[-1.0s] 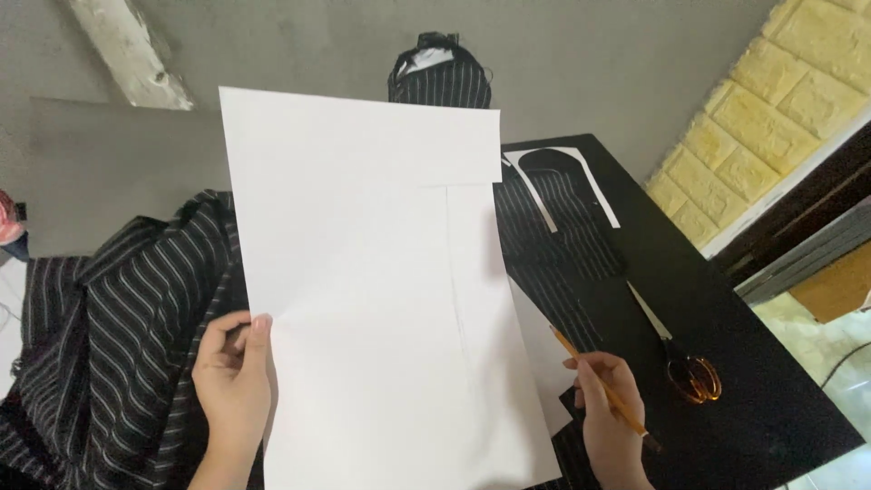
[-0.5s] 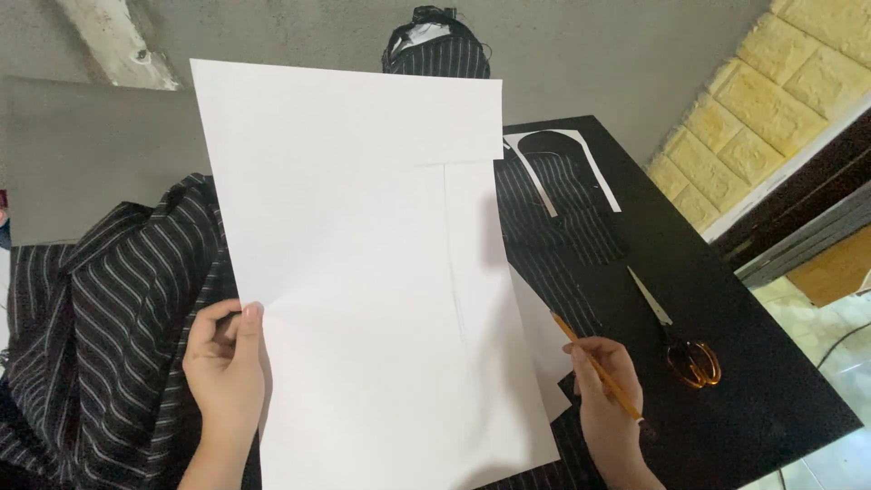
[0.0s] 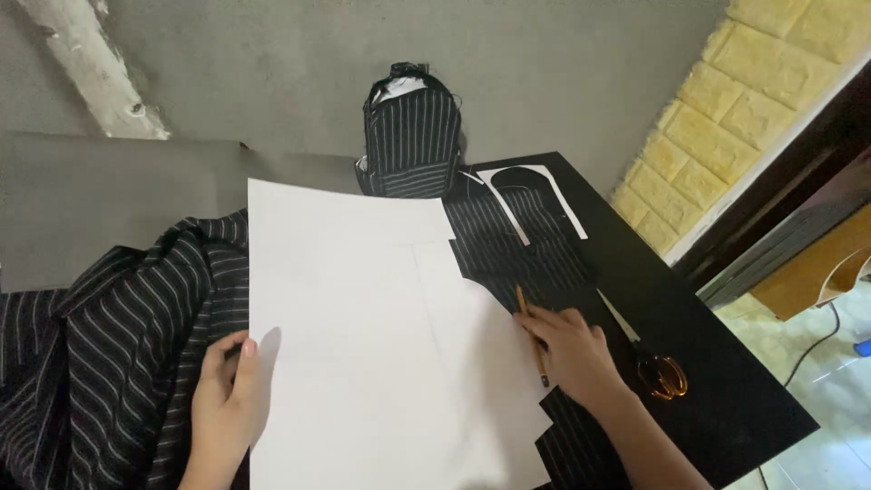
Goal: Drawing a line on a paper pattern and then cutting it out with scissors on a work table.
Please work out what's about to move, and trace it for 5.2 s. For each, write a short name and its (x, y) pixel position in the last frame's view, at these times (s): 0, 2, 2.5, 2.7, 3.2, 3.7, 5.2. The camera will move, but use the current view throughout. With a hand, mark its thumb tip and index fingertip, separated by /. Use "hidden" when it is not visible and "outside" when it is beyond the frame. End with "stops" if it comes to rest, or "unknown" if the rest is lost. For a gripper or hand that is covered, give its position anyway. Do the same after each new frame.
large white paper sheet: (374, 347) (220, 249) (227, 254) (226, 253) (243, 265) (247, 260) (251, 265)
orange-handled scissors: (641, 351) hidden hidden hidden (516, 446) (506, 440) (501, 435)
left hand: (250, 345)/(249, 339) (166, 350)/(166, 347) (148, 354)/(139, 340) (149, 352)/(137, 334) (168, 354)/(161, 337) (176, 354)/(169, 339) (175, 353)/(162, 333)

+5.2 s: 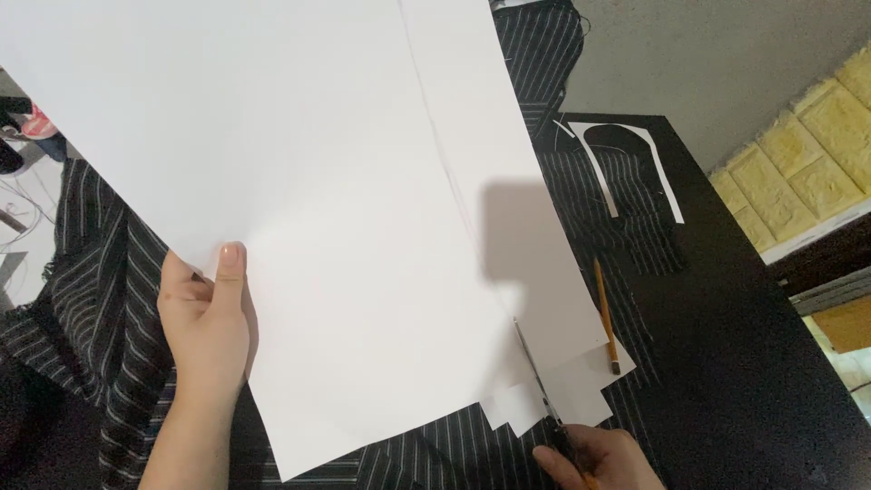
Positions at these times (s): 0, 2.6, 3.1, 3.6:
large white paper sheet: (320, 170) (369, 238) (385, 192) (373, 249)
orange-handled scissors: (551, 411) (537, 393) (534, 390) (553, 373)
left hand: (230, 250)/(218, 225) (273, 262)/(272, 237) (275, 267)/(268, 236) (270, 264)/(260, 303)
right hand: (538, 451)/(589, 473) (557, 434)/(541, 446) (569, 396)/(541, 414) (599, 403)/(574, 387)

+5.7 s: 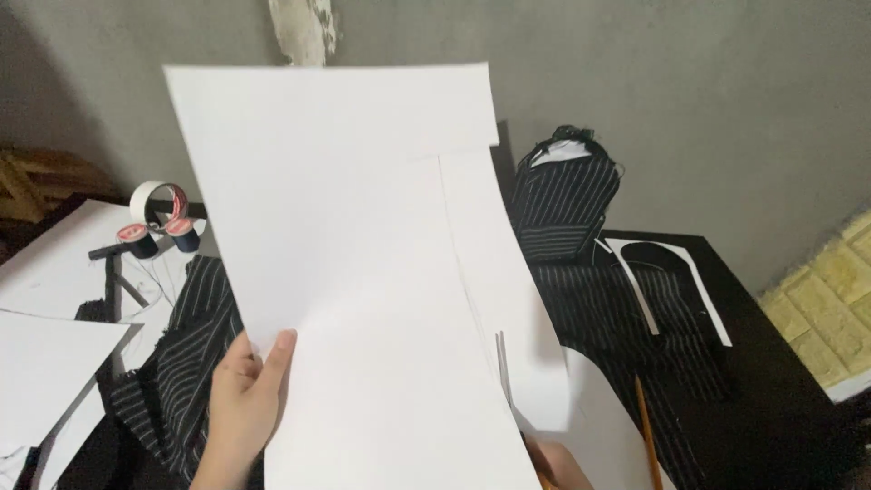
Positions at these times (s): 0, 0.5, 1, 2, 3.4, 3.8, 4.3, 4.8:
large white paper sheet: (374, 293) (363, 283) (361, 284) (386, 294) (418, 303) (414, 302) (435, 303) (441, 302)
orange-handled scissors: (517, 418) (507, 418) (506, 418) (514, 417) (525, 410) (526, 409) (542, 395) (546, 384)
left hand: (289, 337)/(287, 322) (278, 335)/(278, 322) (277, 336)/(278, 321) (299, 346)/(301, 341) (322, 357)/(325, 338) (326, 354)/(328, 336) (343, 360)/(341, 343) (346, 362)/(350, 343)
right hand: (504, 448)/(496, 449) (494, 477)/(491, 440) (495, 477)/(493, 447) (495, 462)/(483, 458) (508, 451)/(494, 446) (506, 454)/(501, 424) (517, 440)/(504, 410) (518, 435)/(500, 419)

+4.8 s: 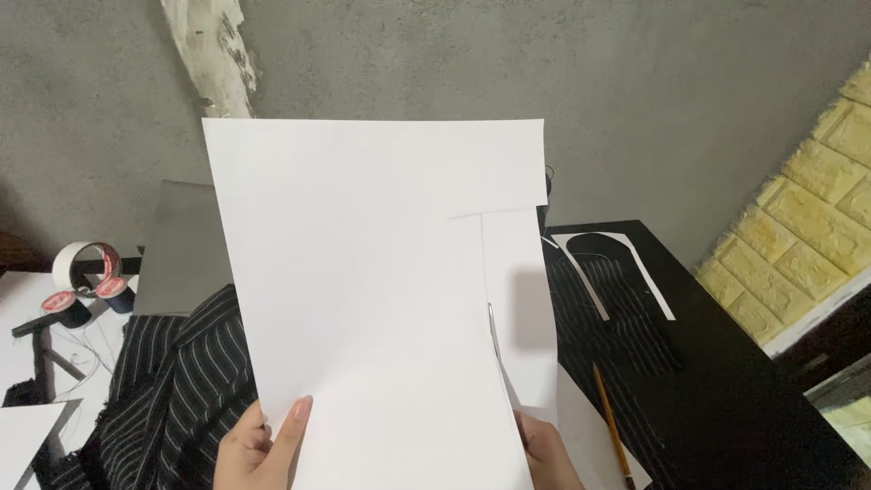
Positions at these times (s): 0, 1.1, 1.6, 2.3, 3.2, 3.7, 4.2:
large white paper sheet: (395, 327) (386, 327) (394, 331) (395, 333) (399, 336) (405, 339) (414, 346)
orange-handled scissors: (509, 389) (505, 372) (512, 362) (510, 359) (512, 345) (520, 335) (529, 328)
left hand: (303, 405)/(307, 384) (297, 406)/(301, 386) (303, 409)/(307, 389) (304, 409)/(308, 387) (310, 411)/(314, 410) (315, 414)/(316, 406) (318, 416)/(318, 407)
right hand: (488, 445)/(470, 432) (486, 420)/(481, 429) (491, 404)/(489, 414) (487, 397)/(477, 400) (483, 380)/(477, 378) (492, 364)/(486, 365) (499, 355)/(497, 365)

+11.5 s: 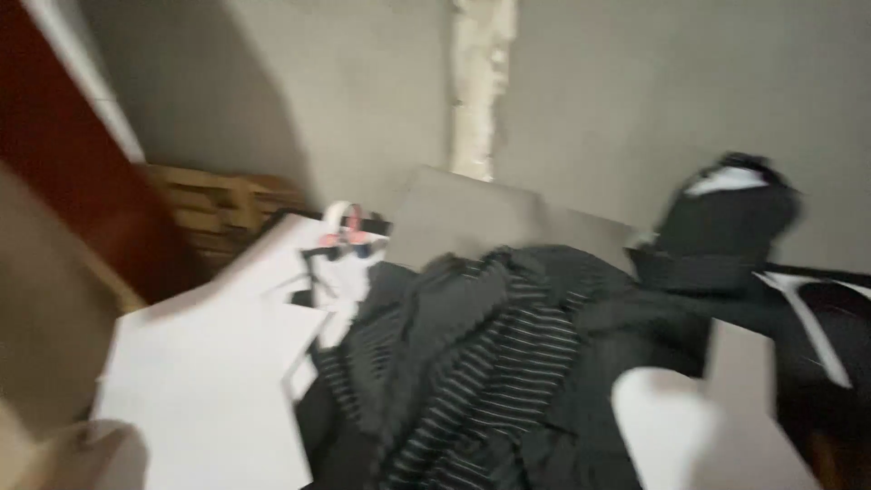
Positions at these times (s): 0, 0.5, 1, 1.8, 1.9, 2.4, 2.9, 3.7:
orange-handled scissors: hidden (831, 446) (785, 408) (788, 423) (791, 420) (847, 425) outside (863, 453)
narrow white paper strip: hidden (734, 440) (721, 426) (716, 422) (718, 422) (716, 424) (829, 475) (704, 442)

